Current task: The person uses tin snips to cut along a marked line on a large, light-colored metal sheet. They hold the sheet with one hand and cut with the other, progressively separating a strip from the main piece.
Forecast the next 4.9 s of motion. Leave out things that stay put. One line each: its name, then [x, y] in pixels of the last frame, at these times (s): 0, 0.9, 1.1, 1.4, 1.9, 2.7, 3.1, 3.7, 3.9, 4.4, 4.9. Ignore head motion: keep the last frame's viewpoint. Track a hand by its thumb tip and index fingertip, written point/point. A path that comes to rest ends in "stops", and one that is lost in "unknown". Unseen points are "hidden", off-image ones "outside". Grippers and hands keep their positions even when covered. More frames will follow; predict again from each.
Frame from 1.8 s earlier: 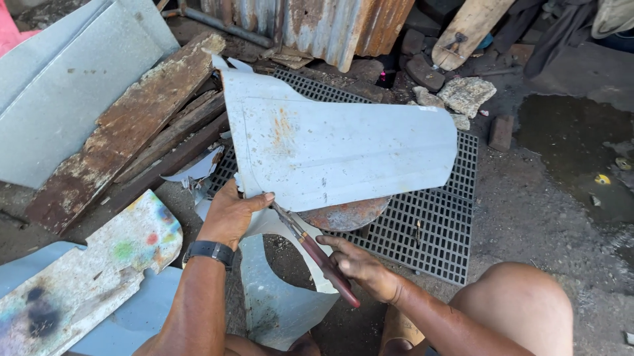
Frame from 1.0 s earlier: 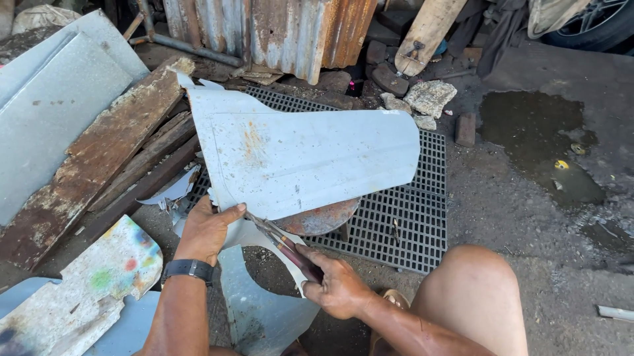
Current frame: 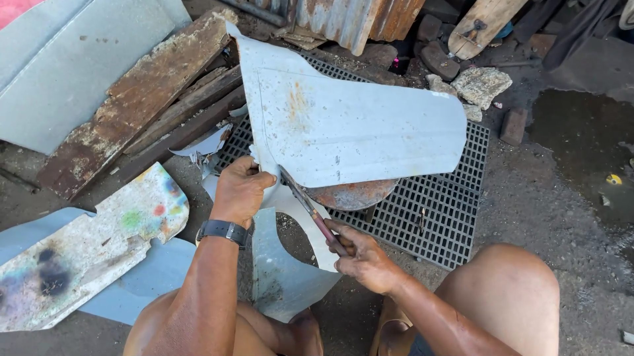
red-handled tin snips: [318, 219] [325, 220] [322, 219] [323, 212] [330, 210] [343, 214] [348, 212] [340, 217] [339, 216] [336, 217] [347, 231]
left hand: [273, 176]/[274, 167] [278, 180]/[270, 175] [278, 177]/[274, 168] [266, 159]/[256, 158] [290, 182]/[261, 165] [293, 187]/[274, 168] [296, 187]/[276, 169] [358, 210]/[337, 203] [312, 208]/[294, 196] [287, 196]/[269, 184] [282, 196]/[272, 188]
right hand: [338, 266]/[328, 221] [337, 256]/[334, 214] [334, 260]/[333, 218] [326, 255]/[330, 213] [341, 257]/[342, 214] [353, 246]/[342, 213] [355, 247]/[345, 211] [350, 251]/[340, 216] [349, 253]/[340, 219] [341, 251]/[335, 217] [366, 267]/[352, 233]

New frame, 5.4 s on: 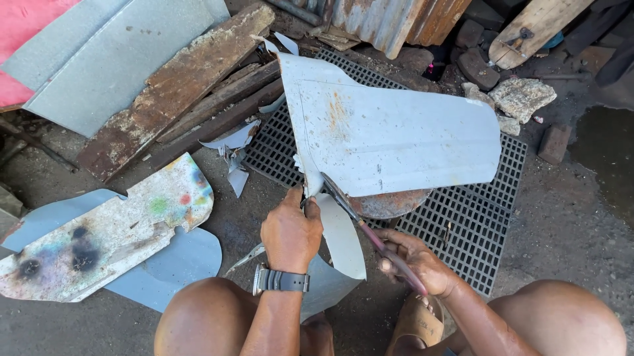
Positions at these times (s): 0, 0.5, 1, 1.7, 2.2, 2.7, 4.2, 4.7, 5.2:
left hand: [314, 200]/[300, 186] [316, 200]/[300, 185] [390, 226]/[379, 225] [382, 223]/[373, 231] [386, 225]/[379, 226] [362, 225]/[352, 222] [316, 172]/[299, 161] [313, 172]/[313, 164] [312, 172]/[308, 162]
right hand: [382, 265]/[373, 232] [381, 266]/[374, 226] [378, 263]/[367, 233] [380, 260]/[371, 238] [391, 259]/[378, 241] [381, 257]/[375, 235] [374, 279]/[368, 246] [391, 275]/[369, 243] [383, 272]/[371, 239]

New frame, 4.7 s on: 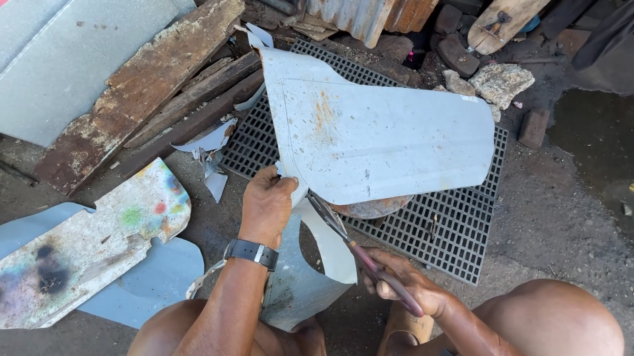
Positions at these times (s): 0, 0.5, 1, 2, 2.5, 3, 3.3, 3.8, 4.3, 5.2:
red-handled tin snips: [357, 249] [357, 245] [356, 238] [355, 232] [378, 226] [380, 239] [384, 239] [401, 244] [369, 229] [357, 236]
large pale blue metal sheet with rust stain: [372, 136] [372, 136] [373, 136] [379, 136] [401, 136] [406, 144] [407, 142] [417, 131] [398, 138] [398, 138]
left hand: [293, 178]/[293, 168] [292, 178]/[288, 166] [295, 178]/[294, 165] [304, 182]/[258, 153] [277, 228]/[325, 216] [243, 205]/[281, 208] [278, 194]/[278, 195] [285, 165]/[276, 176] [257, 179]/[254, 183] [289, 182]/[295, 178]
right hand: [381, 284]/[356, 248] [372, 279]/[358, 243] [367, 284]/[360, 236] [366, 275]/[357, 238] [389, 271]/[380, 254] [391, 285]/[380, 242] [392, 285]/[382, 239] [407, 294]/[387, 250] [378, 272]/[369, 247] [363, 274]/[359, 244]

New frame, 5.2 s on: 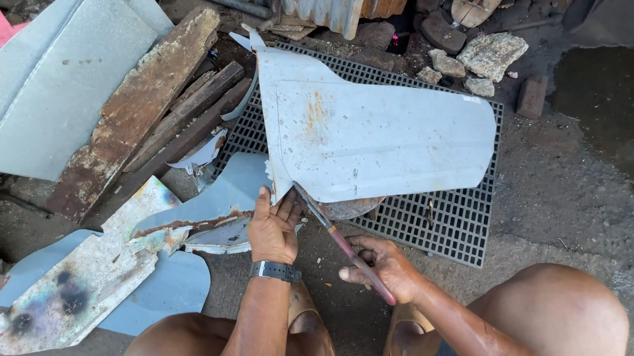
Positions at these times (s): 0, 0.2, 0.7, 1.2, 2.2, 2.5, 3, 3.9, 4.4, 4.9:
red-handled tin snips: [338, 236] [339, 238] [339, 237] [341, 238] [338, 232] [340, 227] [341, 224] [344, 231] [347, 226] [348, 227]
left hand: [262, 191]/[272, 185] [267, 199]/[288, 202] [284, 179]/[251, 155] [282, 177]/[267, 155] [285, 180]/[265, 157] [292, 190]/[267, 170] [296, 194]/[264, 151] [298, 188]/[279, 161] stops
right hand: [344, 274]/[342, 243] [345, 276]/[344, 243] [345, 278]/[342, 248] [354, 269]/[339, 243] [348, 267]/[339, 236] [350, 265]/[341, 238] [353, 258]/[337, 232] [361, 265]/[342, 246] [355, 267]/[353, 226] [358, 267]/[354, 228]

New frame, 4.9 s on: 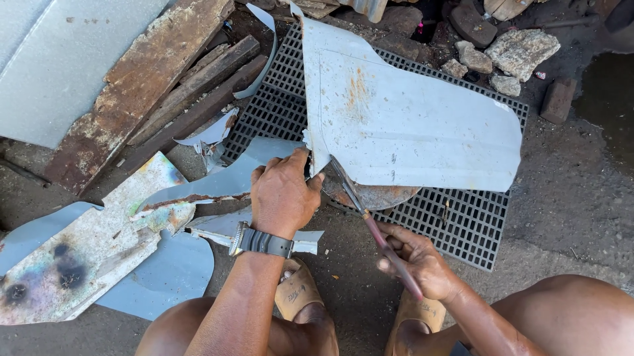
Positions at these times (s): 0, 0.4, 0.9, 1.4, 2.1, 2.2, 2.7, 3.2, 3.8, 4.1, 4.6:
red-handled tin snips: [371, 222] [376, 219] [375, 222] [379, 223] [385, 222] [384, 220] [371, 219] [377, 214] [381, 213] [370, 217] [369, 222]
large pale blue metal sheet with rust stain: [403, 120] [409, 117] [416, 119] [418, 119] [423, 117] [418, 116] [418, 117] [422, 112] [424, 116] [427, 121] [414, 122]
left hand: [323, 179]/[304, 149] [329, 173]/[311, 157] [401, 214]/[394, 227] [387, 207]/[387, 224] [396, 205]/[391, 218] [396, 205]/[390, 216] [382, 200]/[378, 211] [391, 198]/[378, 212] [392, 219]/[368, 208] [357, 179]/[321, 139] [330, 176]/[303, 147]
right hand: [381, 266]/[376, 224] [384, 260]/[380, 221] [386, 260]/[375, 233] [419, 250]/[388, 238] [406, 259]/[387, 242] [407, 257]/[389, 241] [392, 249]/[377, 232] [401, 231]/[383, 243] [394, 233]/[381, 232] [379, 244]/[373, 236] [402, 258]/[384, 232]

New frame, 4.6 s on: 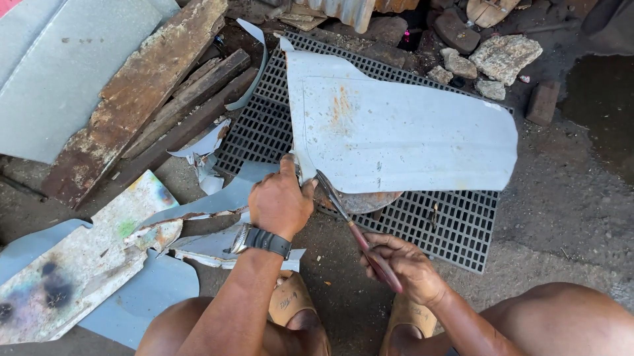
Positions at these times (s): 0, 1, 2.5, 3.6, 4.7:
left hand: [315, 184]/[288, 158] [324, 190]/[301, 162] [322, 193]/[296, 164] [313, 198]/[286, 174] [321, 187]/[300, 166]
right hand: [387, 263]/[369, 238] [383, 253]/[367, 230] [380, 251]/[370, 230] [378, 254]/[360, 240] [367, 266]/[360, 233]

